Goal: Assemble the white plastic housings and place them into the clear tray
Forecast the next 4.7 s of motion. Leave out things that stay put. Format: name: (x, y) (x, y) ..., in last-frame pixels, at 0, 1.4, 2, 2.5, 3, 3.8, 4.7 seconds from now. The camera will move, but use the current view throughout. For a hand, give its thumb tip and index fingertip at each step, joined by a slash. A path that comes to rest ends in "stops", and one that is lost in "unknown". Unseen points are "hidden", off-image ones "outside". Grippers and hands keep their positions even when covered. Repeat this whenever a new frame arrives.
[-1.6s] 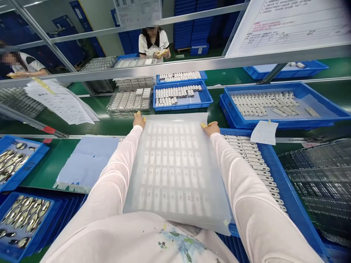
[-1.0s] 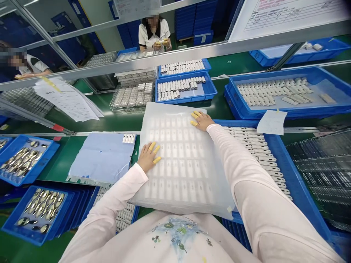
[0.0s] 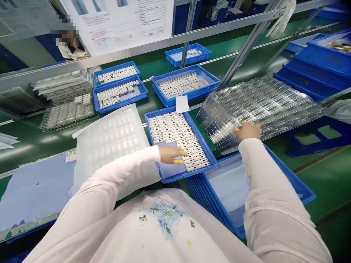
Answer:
clear plastic compartment tray: (266, 106) (267, 102) (233, 116) (186, 134) (100, 163) (109, 151) (111, 145)
left hand: (181, 162)/(188, 159) (229, 146)/(232, 129) (232, 141)/(232, 130) (133, 114)/(140, 120) unknown

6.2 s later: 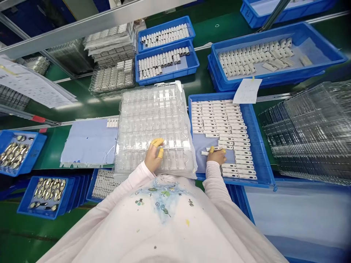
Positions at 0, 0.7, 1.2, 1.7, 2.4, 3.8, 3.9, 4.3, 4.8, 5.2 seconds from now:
white plastic housing: (213, 149) (197, 136) (167, 148) (169, 159) (168, 168) (158, 155) (157, 155) (156, 155) (159, 158) (160, 161)
white plastic housing: (207, 153) (194, 159) (169, 170) (166, 165) (172, 172) (172, 155) (172, 157) (170, 156) (171, 156) (173, 157)
left hand: (161, 149)/(163, 141) (170, 151)/(174, 137) (169, 162)/(178, 147) (170, 176)/(180, 163) (169, 173)/(178, 163) (159, 165)/(165, 152) (158, 160)/(169, 150) (154, 152)/(167, 154) (155, 150)/(163, 155) (156, 153)/(165, 157)
right hand: (211, 147)/(218, 147) (193, 139)/(203, 136) (167, 144)/(182, 120) (176, 136)/(193, 118) (166, 174)/(159, 157) (173, 153)/(177, 150) (174, 148)/(179, 152) (176, 145)/(176, 151) (177, 145)/(176, 151) (179, 144)/(175, 160)

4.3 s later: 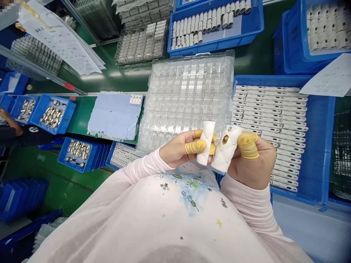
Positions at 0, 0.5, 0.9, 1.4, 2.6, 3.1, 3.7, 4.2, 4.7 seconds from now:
white plastic housing: (206, 143) (208, 148) (213, 152) (210, 144) (208, 128) (203, 144) (201, 147) stops
white plastic housing: (226, 149) (226, 149) (228, 151) hidden (223, 131) (221, 140) (211, 149) stops
white plastic housing: hidden hidden hidden hidden hidden hidden (263, 168) (263, 168) (248, 164)
left hand: (207, 140)/(211, 144) (207, 138)/(205, 144) (209, 141)/(209, 148) (210, 135)/(209, 130) (194, 127)/(204, 120) (210, 143)/(207, 135) (200, 146)/(202, 140) (198, 146)/(202, 140) (196, 144)/(199, 138)
right hand: (241, 136)/(230, 143) (242, 136)/(227, 143) (242, 136)/(224, 153) unknown

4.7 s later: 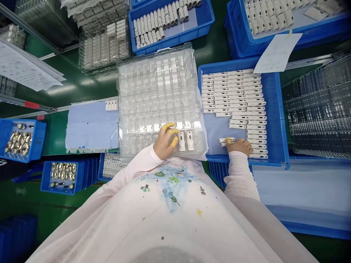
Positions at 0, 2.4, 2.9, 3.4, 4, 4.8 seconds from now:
white plastic housing: (227, 140) (185, 156) (183, 161) (175, 155) (165, 149) (172, 146)
white plastic housing: (226, 145) hidden (184, 173) (180, 161) (175, 150) (179, 148)
left hand: (175, 138)/(177, 132) (189, 161)/(197, 149) (185, 164)/(196, 151) (184, 160)/(189, 142) (164, 148)/(178, 131) (169, 142)/(177, 128)

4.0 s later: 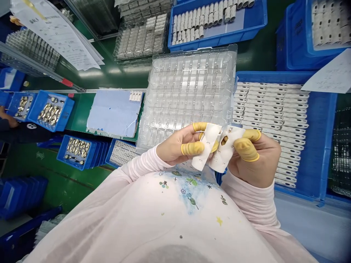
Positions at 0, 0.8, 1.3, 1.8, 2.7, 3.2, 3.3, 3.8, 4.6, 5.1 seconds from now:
white plastic housing: (206, 147) (211, 145) (211, 150) (209, 143) (206, 125) (200, 128) (194, 129) (186, 142) stops
white plastic housing: (226, 149) (229, 149) (230, 151) (225, 146) (222, 131) (211, 130) (210, 131) (196, 143) stops
left hand: (205, 146)/(214, 133) (209, 140)/(212, 129) (215, 139)/(209, 133) (207, 125)/(209, 123) (192, 122)/(196, 121) (192, 122)/(195, 119) (193, 120)/(193, 117) (185, 143)/(189, 136) (182, 141)/(184, 133) (180, 140)/(184, 133)
right hand: (233, 140)/(233, 142) (245, 135)/(226, 143) (238, 143)/(230, 154) (234, 133)/(216, 136) (218, 120)/(212, 122) (212, 119)/(209, 121) (214, 121)/(213, 122) (192, 145)/(195, 136) (257, 143)/(261, 142) (262, 155)/(266, 154)

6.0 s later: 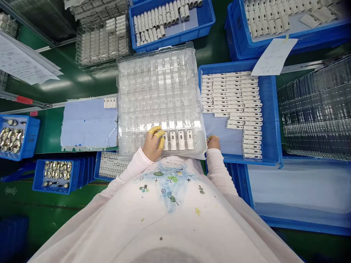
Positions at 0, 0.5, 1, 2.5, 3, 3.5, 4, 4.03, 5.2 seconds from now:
white plastic housing: (209, 139) (210, 118) (181, 123) (183, 151) (183, 153) (177, 146) (173, 139) stops
white plastic housing: (217, 151) (222, 146) (198, 155) (196, 157) (199, 158) (193, 149) (186, 143) (186, 143) (191, 141)
left hand: (161, 138)/(163, 132) (178, 136)/(184, 125) (184, 135)/(182, 104) (187, 163)/(195, 148) (184, 164)/(192, 148) (183, 155)/(189, 135) (173, 146)/(182, 129) (173, 146)/(182, 129) (170, 131)/(177, 130)
right hand: (203, 138)/(207, 136) (214, 117)/(222, 120) (184, 120)/(201, 123) (178, 162)/(184, 139) (178, 164)/(189, 142) (180, 154)/(188, 134) (188, 131)/(193, 131) (189, 131)/(193, 132) (199, 123)/(194, 135)

